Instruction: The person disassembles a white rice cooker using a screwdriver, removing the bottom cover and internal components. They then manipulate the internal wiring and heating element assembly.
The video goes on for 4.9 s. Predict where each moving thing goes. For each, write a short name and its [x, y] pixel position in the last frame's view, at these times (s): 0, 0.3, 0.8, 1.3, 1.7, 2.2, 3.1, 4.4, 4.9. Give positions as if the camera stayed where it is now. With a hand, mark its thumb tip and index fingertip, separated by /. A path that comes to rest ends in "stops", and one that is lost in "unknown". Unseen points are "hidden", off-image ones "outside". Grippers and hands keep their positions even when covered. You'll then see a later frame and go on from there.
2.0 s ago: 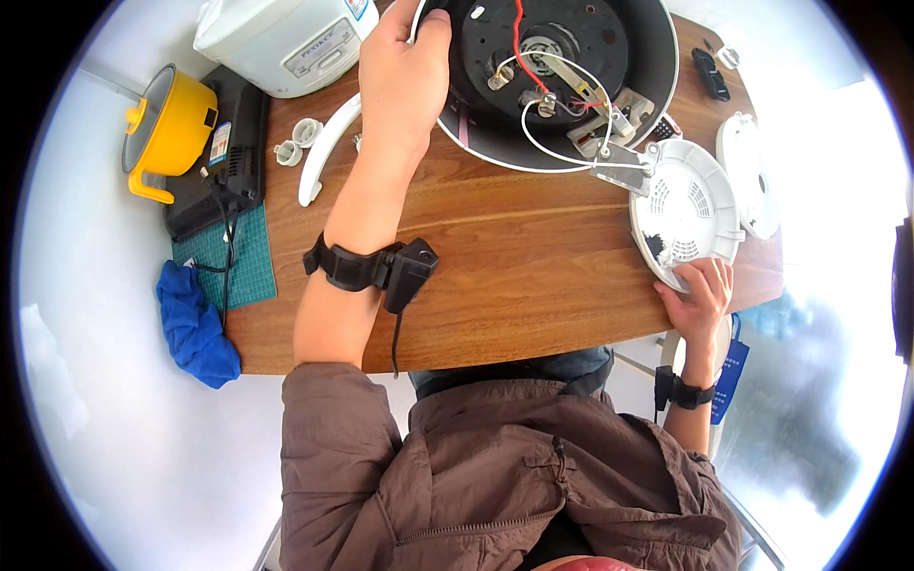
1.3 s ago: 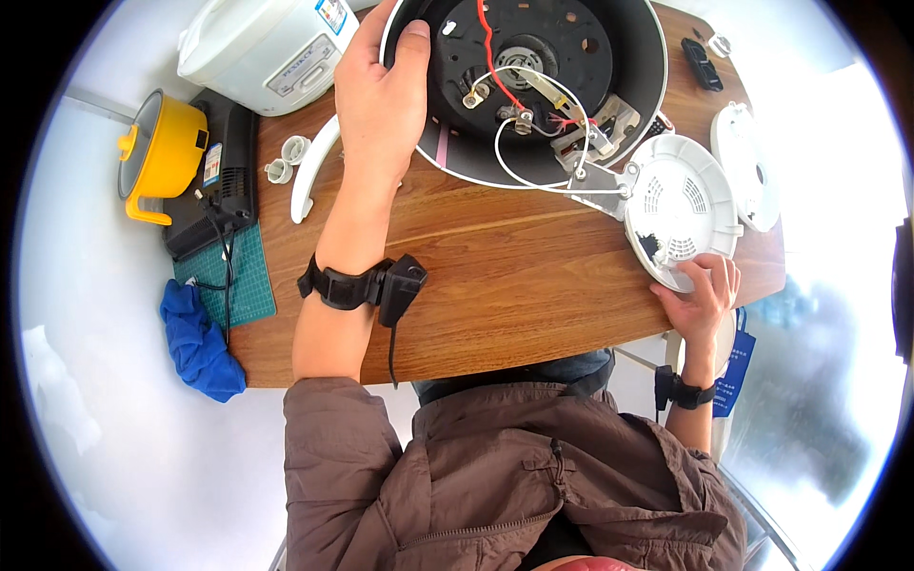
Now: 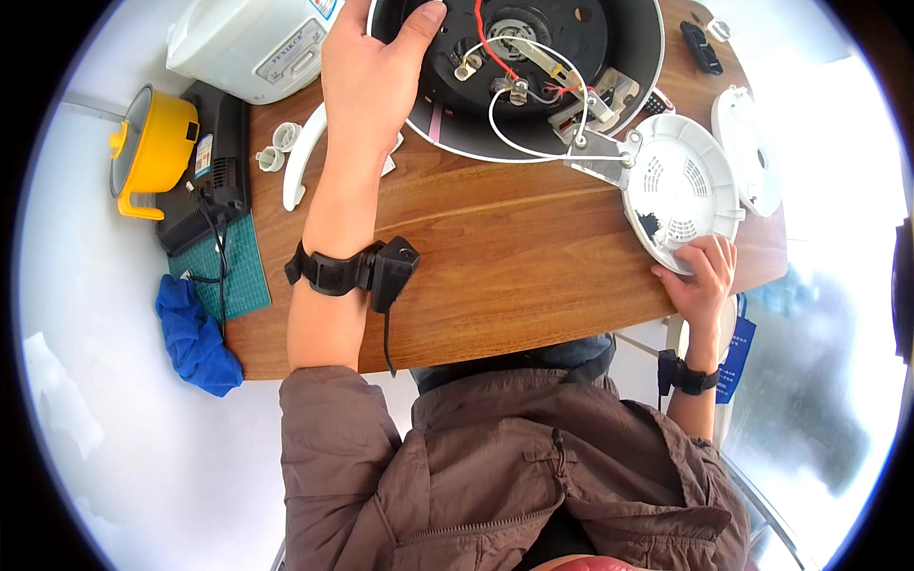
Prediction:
white rice cooker body with black interior: [517, 50] [524, 48] [538, 43] [535, 42] [536, 41] [523, 36] [526, 28] stops
small metal plate with white wires: [598, 157] [598, 157] [598, 157] [598, 157] [598, 157] [598, 157] [625, 127] [658, 35] [491, 134]
left hand: [441, 1]/outside outside outside outside outside stops
right hand: [655, 269]/[684, 258] [657, 267]/[683, 258] [664, 265]/[684, 256] [662, 264]/[685, 257] [659, 265]/[683, 256] [661, 265]/[684, 250] [629, 142]/[650, 114] [689, 48]/[690, 32] [563, 133]/[545, 123]

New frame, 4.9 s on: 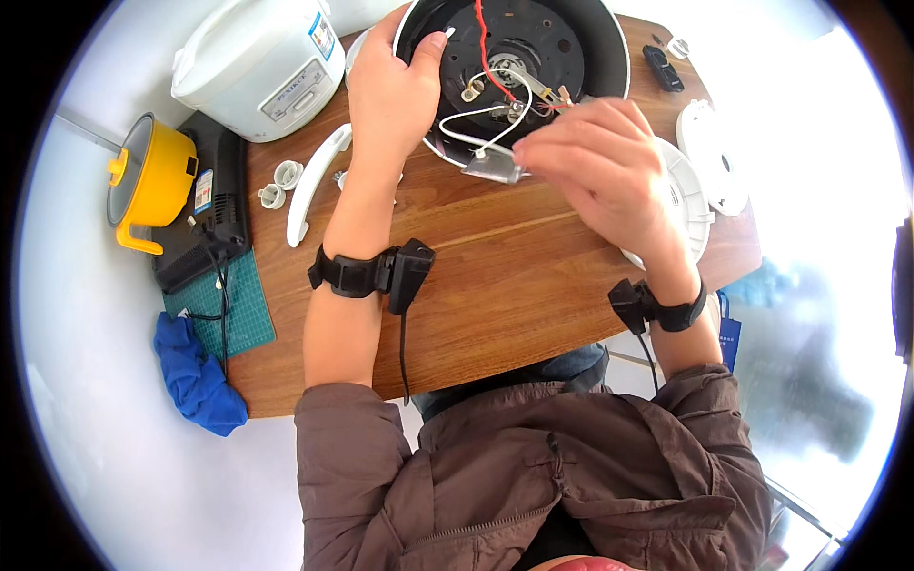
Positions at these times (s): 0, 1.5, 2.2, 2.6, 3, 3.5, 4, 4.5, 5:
white rice cooker body with black interior: [510, 69] [507, 69] [505, 73] [507, 80] [520, 92] [522, 108] [490, 97] [495, 95] [513, 100]
stars-and-stripes screwdriver: [625, 123] [625, 123] [625, 123] [625, 123] [625, 123] [625, 123] [625, 123] [625, 123] [644, 94]
small metal plate with white wires: [494, 167] [539, 190] [539, 190] [539, 190] [515, 216] [494, 229] [474, 218] [472, 221] [465, 228]
left hand: [435, 34]/[416, 12] [406, 38]/[406, 18] [397, 44]/[394, 17] [394, 50]/[395, 19] [399, 51]/[409, 15] [414, 53]/[441, 9] [388, 48]/[401, 13] [391, 45]/[405, 8] [401, 49]/[438, 3]
right hand: [551, 163]/[537, 155] [570, 128]/[585, 113] [588, 141]/[600, 121] [607, 176]/[614, 144] [576, 187]/[596, 149] [558, 212]/[588, 171] [577, 215]/[586, 184] [629, 122]/[636, 101] [610, 107]/[616, 99]

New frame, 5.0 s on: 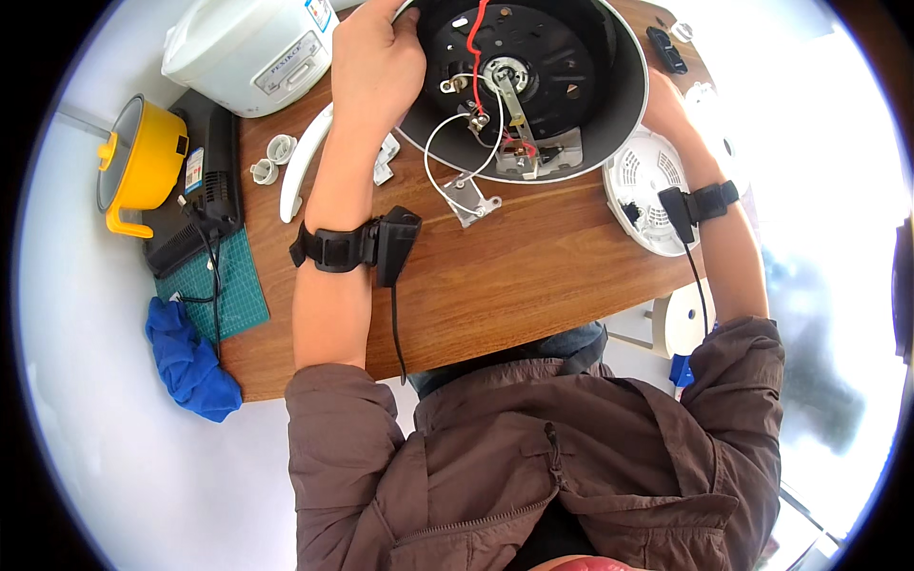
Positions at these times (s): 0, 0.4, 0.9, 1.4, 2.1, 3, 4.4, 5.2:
white rice cooker body with black interior: [518, 71] [515, 71] [503, 69] [495, 62] [519, 78] [529, 90] [538, 95] [522, 86]
stars-and-stripes screwdriver: [654, 72] [666, 53] [733, 111] [736, 136] [699, 167] [616, 181] [571, 157] [587, 214]
small metal plate with white wires: [468, 200] [469, 198] [464, 194] [474, 189] [469, 202] [482, 187] [489, 186] [481, 183]
left hand: [403, 18]/outside [399, 14]/outside [392, 15]/outside [383, 17]/outside [411, 14]/outside [460, 20]/outside [494, 25]/outside [455, 13]/outside
right hand: [614, 86]/[621, 79] [666, 70]/[682, 66] [740, 143]/[742, 125] [744, 175]/[745, 147] [722, 213]/[753, 178] [624, 186]/[668, 157] [582, 150]/[623, 124] [626, 231]/[632, 195]

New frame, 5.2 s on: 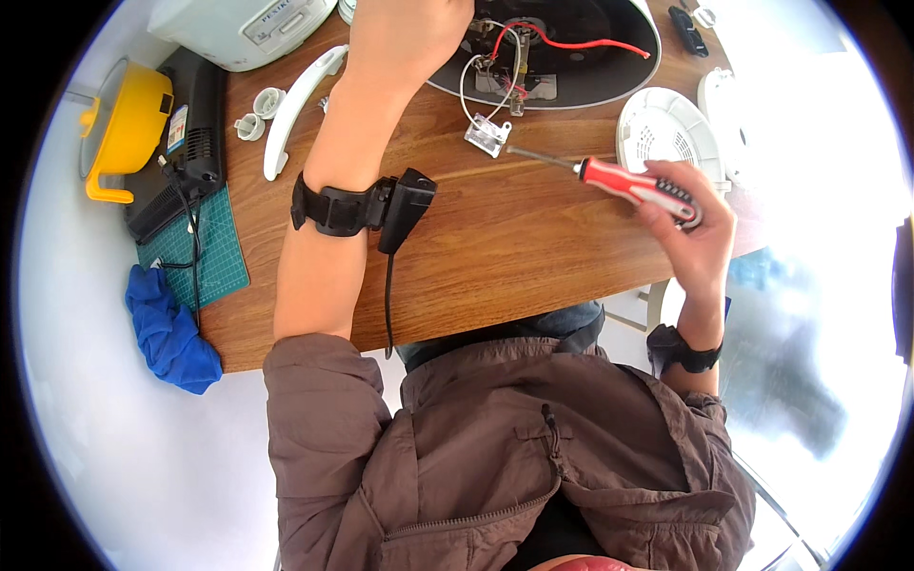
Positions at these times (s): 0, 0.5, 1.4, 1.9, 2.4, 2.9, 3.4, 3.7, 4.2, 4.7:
white rice cooker body with black interior: [540, 37] [524, 21] [568, 33] [568, 41] [567, 26] outside outside outside outside outside
stars-and-stripes screwdriver: [611, 178] [582, 203] [617, 134] [606, 139] [621, 128] [603, 112] [640, 97] [694, 61] [782, 22] outside
small metal plate with white wires: [487, 136] [475, 133] [529, 147] [537, 147] [557, 125] [571, 109] [585, 93] [594, 84] [603, 69] [603, 69]
left hand: outside outside outside [513, 4]/outside outside outside outside outside outside outside
right hand: [640, 206]/[649, 169] [607, 235]/[613, 191] [626, 176]/[672, 157] [608, 175]/[644, 160] [622, 169]/[660, 155] [611, 160]/[663, 148] [659, 144]/[727, 125] [730, 101]/[806, 92] unknown

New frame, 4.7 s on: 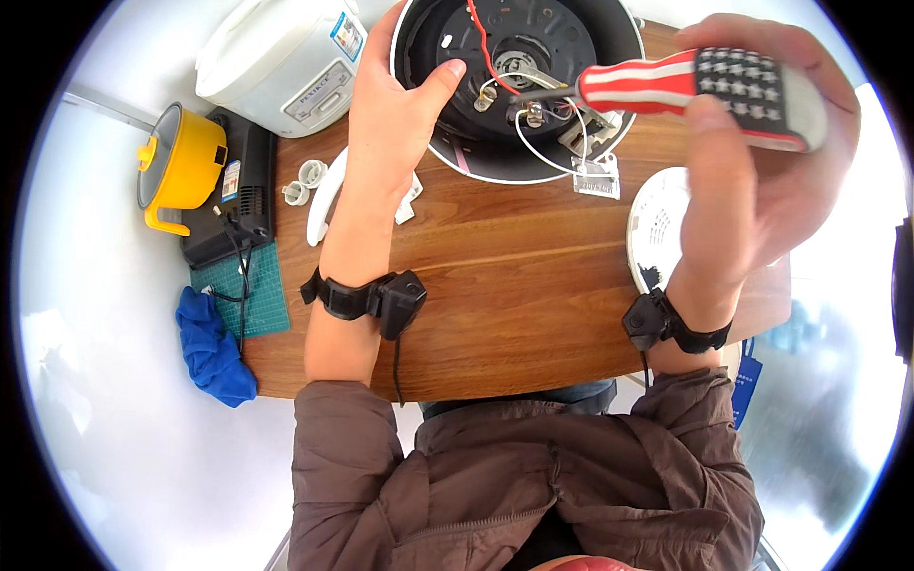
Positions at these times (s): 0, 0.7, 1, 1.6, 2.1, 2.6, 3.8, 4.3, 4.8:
stars-and-stripes screwdriver: [660, 86] [606, 84] [591, 85] [558, 99] [542, 84] [567, 73] [558, 93] [568, 90] [572, 94]
right hand: [710, 96]/[767, 31] [646, 93]/[696, 9] [626, 90]/[661, 8] [574, 129]/outside [580, 122]/[652, 3] [611, 91]/outside [605, 192]/[703, 18] [592, 126]/outside [612, 128]/outside

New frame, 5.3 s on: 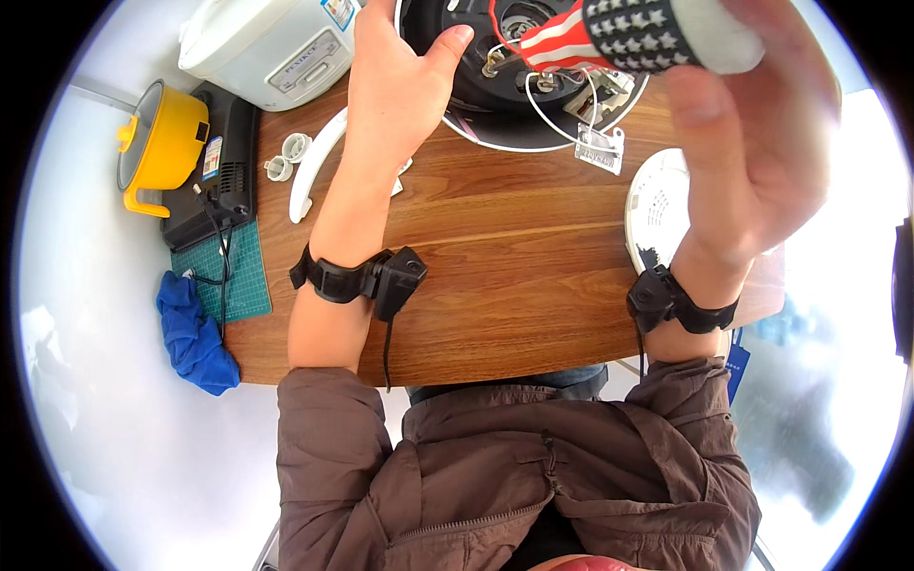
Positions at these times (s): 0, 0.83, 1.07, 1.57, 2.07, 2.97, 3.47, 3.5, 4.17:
white rice cooker body with black interior: [523, 46] [528, 41] [526, 42] [523, 45] [524, 46] [525, 36] [522, 38] [522, 38] [542, 52]
stars-and-stripes screwdriver: [588, 36] [618, 38] [677, 37] [746, 71] [730, 75] [749, 69] [699, 69] [689, 71] [676, 68]
right hand: [677, 115]/outside [659, 74]/outside [757, 91]/[808, 56] [678, 60]/[706, 11] [672, 60]/[677, 23] unknown

